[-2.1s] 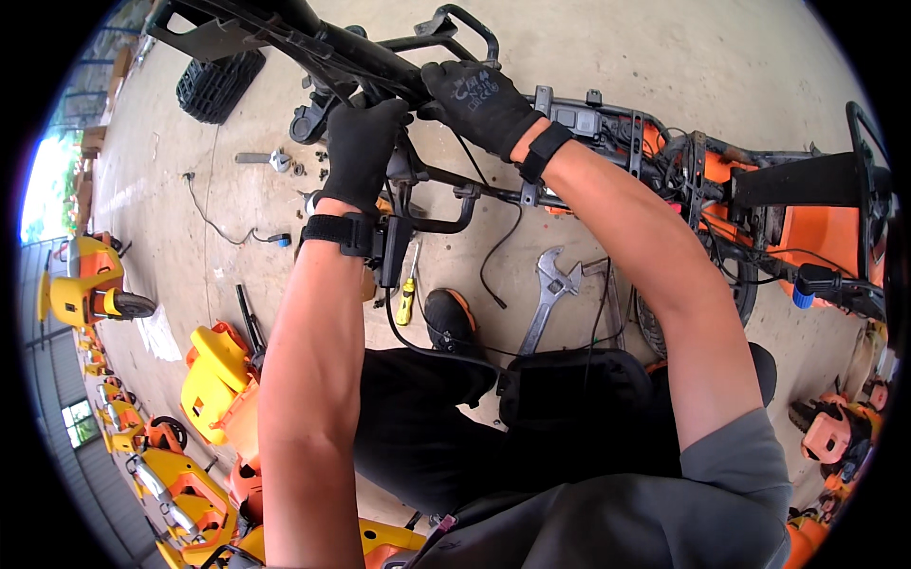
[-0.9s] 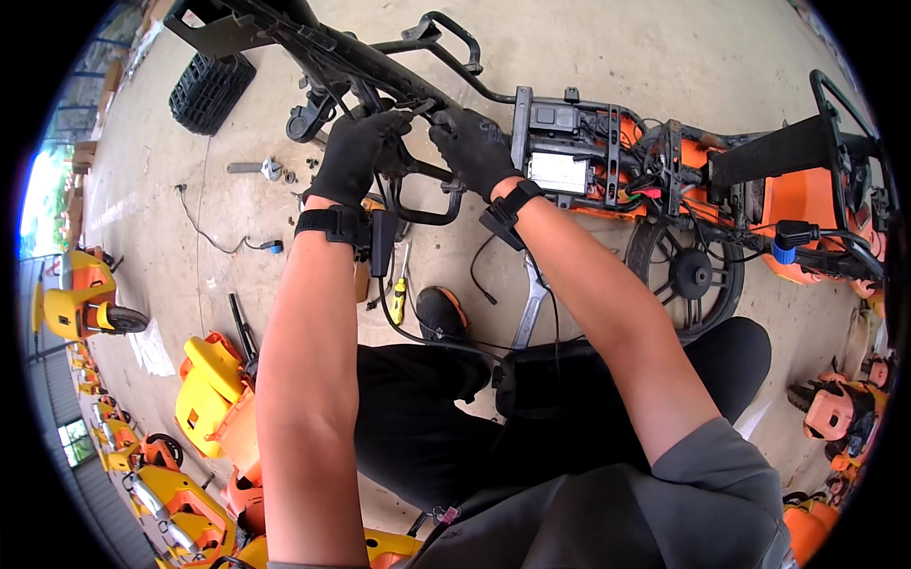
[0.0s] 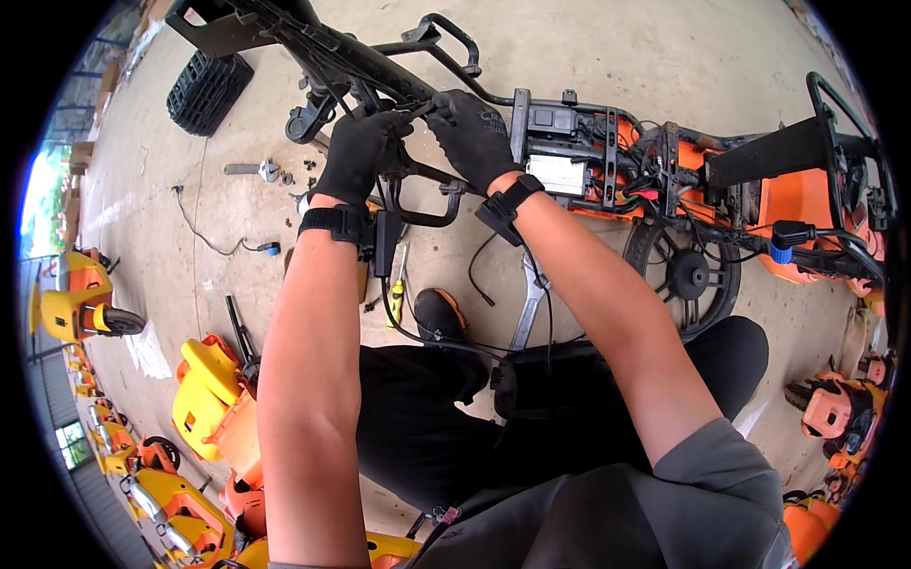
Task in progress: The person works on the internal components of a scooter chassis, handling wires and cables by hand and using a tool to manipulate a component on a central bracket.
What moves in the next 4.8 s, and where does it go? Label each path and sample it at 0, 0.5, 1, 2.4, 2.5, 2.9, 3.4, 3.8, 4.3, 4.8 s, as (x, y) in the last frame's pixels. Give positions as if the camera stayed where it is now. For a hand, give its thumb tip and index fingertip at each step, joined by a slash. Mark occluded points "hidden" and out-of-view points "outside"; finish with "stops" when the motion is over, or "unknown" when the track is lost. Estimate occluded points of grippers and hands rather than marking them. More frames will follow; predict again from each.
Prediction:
thin black cable with connector: (480, 248) (482, 247) (489, 239) (484, 237) (483, 237) (503, 245) (503, 245) (492, 233) (572, 297) (645, 398)
left hand: (391, 120)/(404, 116) (393, 128)/(409, 114) (391, 121)/(406, 114) (399, 134)/(409, 114) (397, 134)/(409, 115) (373, 139)/(384, 135) (405, 176)/(390, 188) (421, 175)/(412, 176) (457, 180)/(442, 182) (586, 252)/(586, 222)
right hand: (435, 122)/(440, 112) (428, 114)/(439, 108) (422, 114)/(436, 104) (420, 116)/(420, 97) (419, 114)/(419, 97) (515, 153)/(517, 154) (474, 221)/(494, 209) (481, 235)/(492, 239) (590, 245)/(580, 248) (659, 263)/(658, 238)

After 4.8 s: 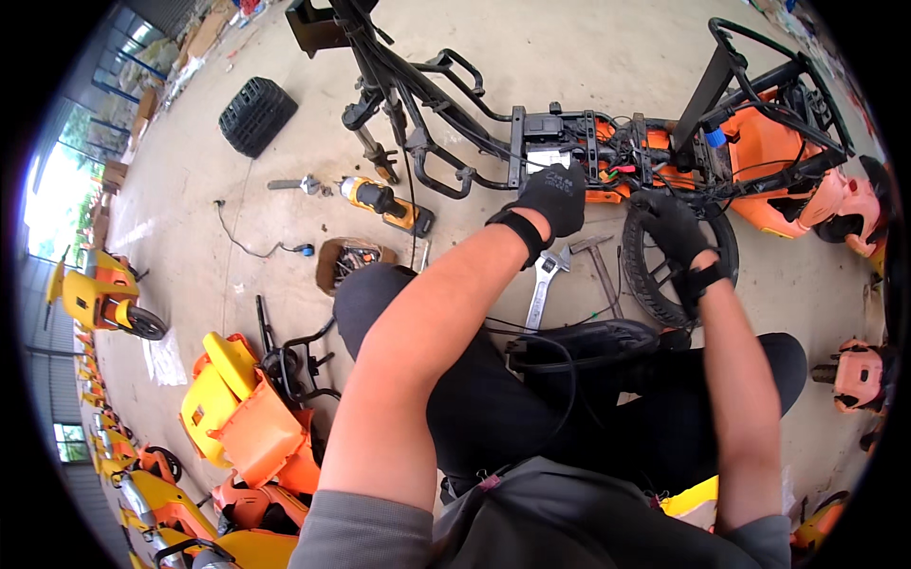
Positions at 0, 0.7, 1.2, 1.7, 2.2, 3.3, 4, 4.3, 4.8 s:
thin black cable with connector: (598, 185) (658, 173) (578, 129) (545, 117) (541, 99) (546, 98) (570, 115) (561, 113) (558, 72)
left hand: (573, 204)/(571, 183) (413, 132)/(391, 132) (392, 129)/(384, 139) (377, 127)/(370, 129) (383, 131)/(375, 137) (383, 145)/(380, 160) (387, 162)/(371, 168) (497, 181)/(487, 173) (512, 207)/(503, 195)
right hand: (641, 213)/(636, 194) (666, 194)/(654, 185) (660, 207)/(641, 190) (634, 203)/(613, 188) (632, 211)/(612, 194) (633, 208)/(611, 193) (633, 189)/(613, 176) (622, 151)/(611, 142) (592, 169)/(584, 165)

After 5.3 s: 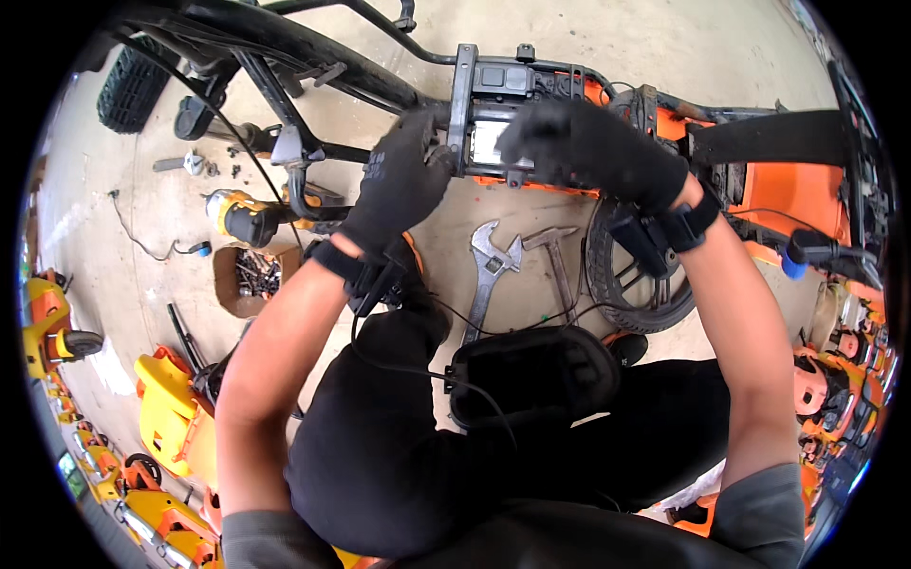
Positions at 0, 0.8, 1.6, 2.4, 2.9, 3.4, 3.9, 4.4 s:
thin black cable with connector: (463, 151) (380, 142) (361, 143) (358, 149) stops
left hand: (463, 148)/(460, 128) (438, 187)/(453, 156) (401, 181)/(403, 175) (429, 178)/(420, 174) (436, 178)/(429, 176) (438, 168)/(430, 163) (425, 170)/(422, 161) (423, 166)/(426, 158)
right hand: (527, 152)/(503, 147) (472, 157)/(481, 157) (494, 125)/(488, 122) (421, 121)/(418, 87) (417, 117)/(406, 90) (402, 99)/(401, 86) (435, 91)/(435, 81) (476, 119)/(476, 111)

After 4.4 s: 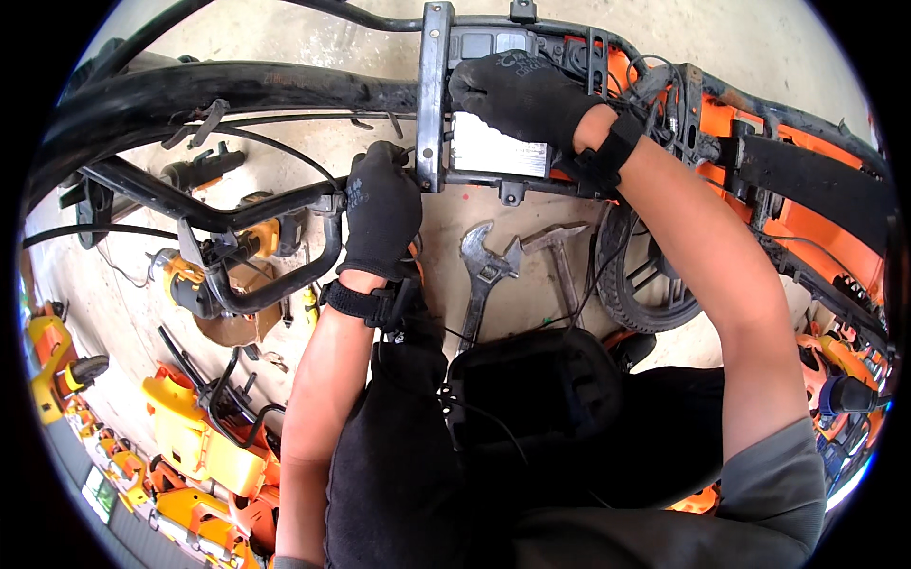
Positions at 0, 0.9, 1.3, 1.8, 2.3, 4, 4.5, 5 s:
thin black cable with connector: (313, 164) (315, 165) (331, 154) (333, 143) (335, 149) (335, 195) (328, 193) (314, 193)
left hand: (396, 169)/(399, 157) (408, 158)/(420, 158) (422, 159)/(435, 158) (444, 136)/(454, 158) (449, 137)/(450, 156) (445, 148)/(419, 144) (435, 155)/(424, 140) (406, 180)/(396, 142)
right hand: (461, 105)/(461, 90) (465, 125)/(465, 100) (475, 127)/(472, 100) (471, 128)/(475, 99) (464, 109)/(469, 95) (499, 126)/(486, 80) (481, 129)/(474, 80) (482, 127)/(462, 84)

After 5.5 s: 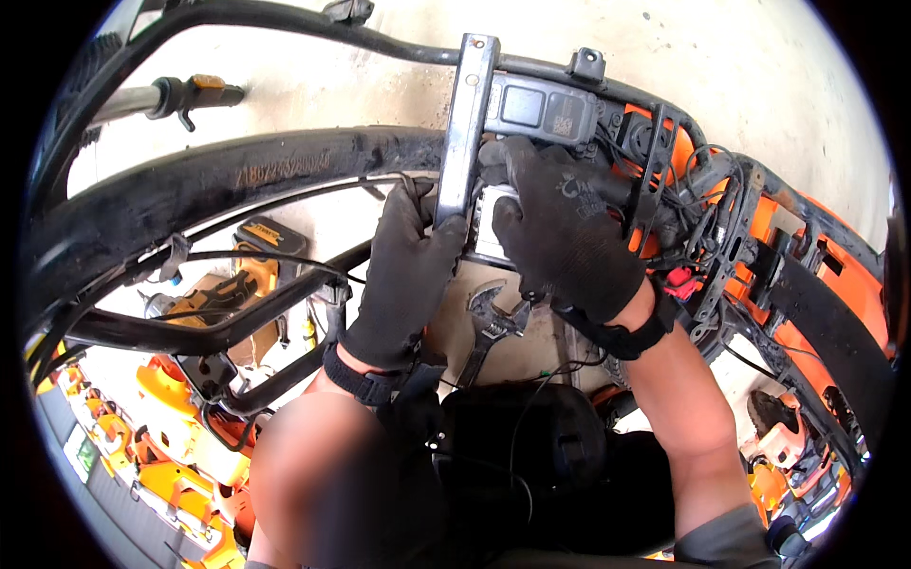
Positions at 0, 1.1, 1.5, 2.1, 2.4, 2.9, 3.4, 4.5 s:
thin black cable with connector: (320, 265) (321, 238) (318, 240) (312, 255) (313, 261) (317, 265) (328, 263) (333, 244)
left hand: (455, 216)/(453, 195) (450, 193)/(461, 200) (434, 234)/(441, 204) (414, 238)/(414, 204) (413, 225)/(408, 191) (429, 226)/(432, 217) (461, 224)/(433, 205) (467, 233)/(434, 191)
right hand: (504, 201)/(496, 150) (492, 193)/(500, 152) (505, 190)/(504, 152) (534, 185)/(526, 156) (533, 191)/(528, 159) (507, 207)/(498, 159) (500, 200)/(508, 147) (510, 166)/(515, 154)

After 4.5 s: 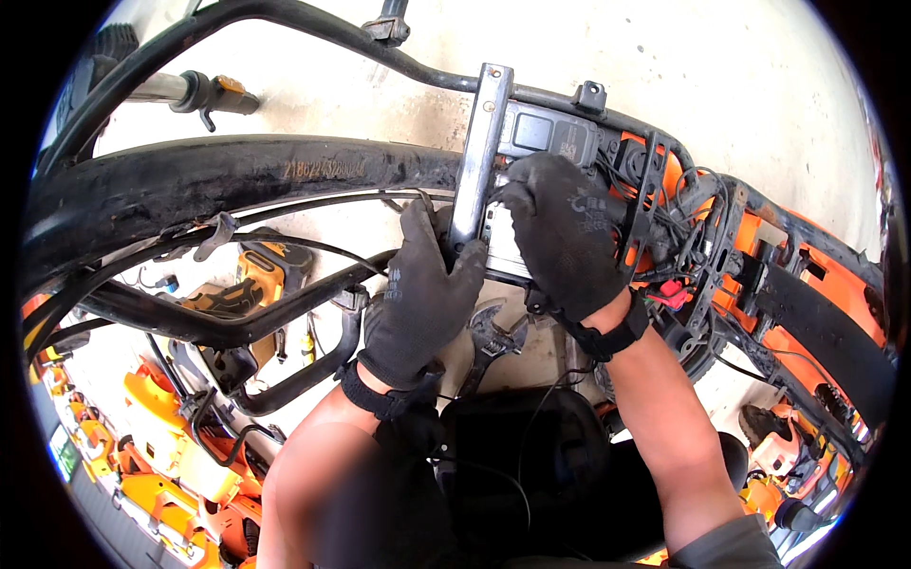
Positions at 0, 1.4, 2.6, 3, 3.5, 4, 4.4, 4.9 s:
thin black cable with connector: (349, 256) (602, 155) (423, 196) (444, 203) (495, 199) (521, 196) (519, 191) (532, 195)
left hand: (477, 251)/(446, 210) (459, 312)/(437, 264) (463, 278)/(410, 201) (463, 267)/(412, 200) (463, 266)/(415, 192) (468, 265)/(423, 201) (462, 261)/(438, 209) (463, 238)/(433, 214)
right hand: (517, 189)/(523, 178) (760, 132)/(750, 127) (464, 226)/(466, 196) (534, 253)/(523, 220) (543, 249)/(529, 225) (571, 181)/(568, 152) (558, 174)/(573, 149) (586, 183)/(594, 164)

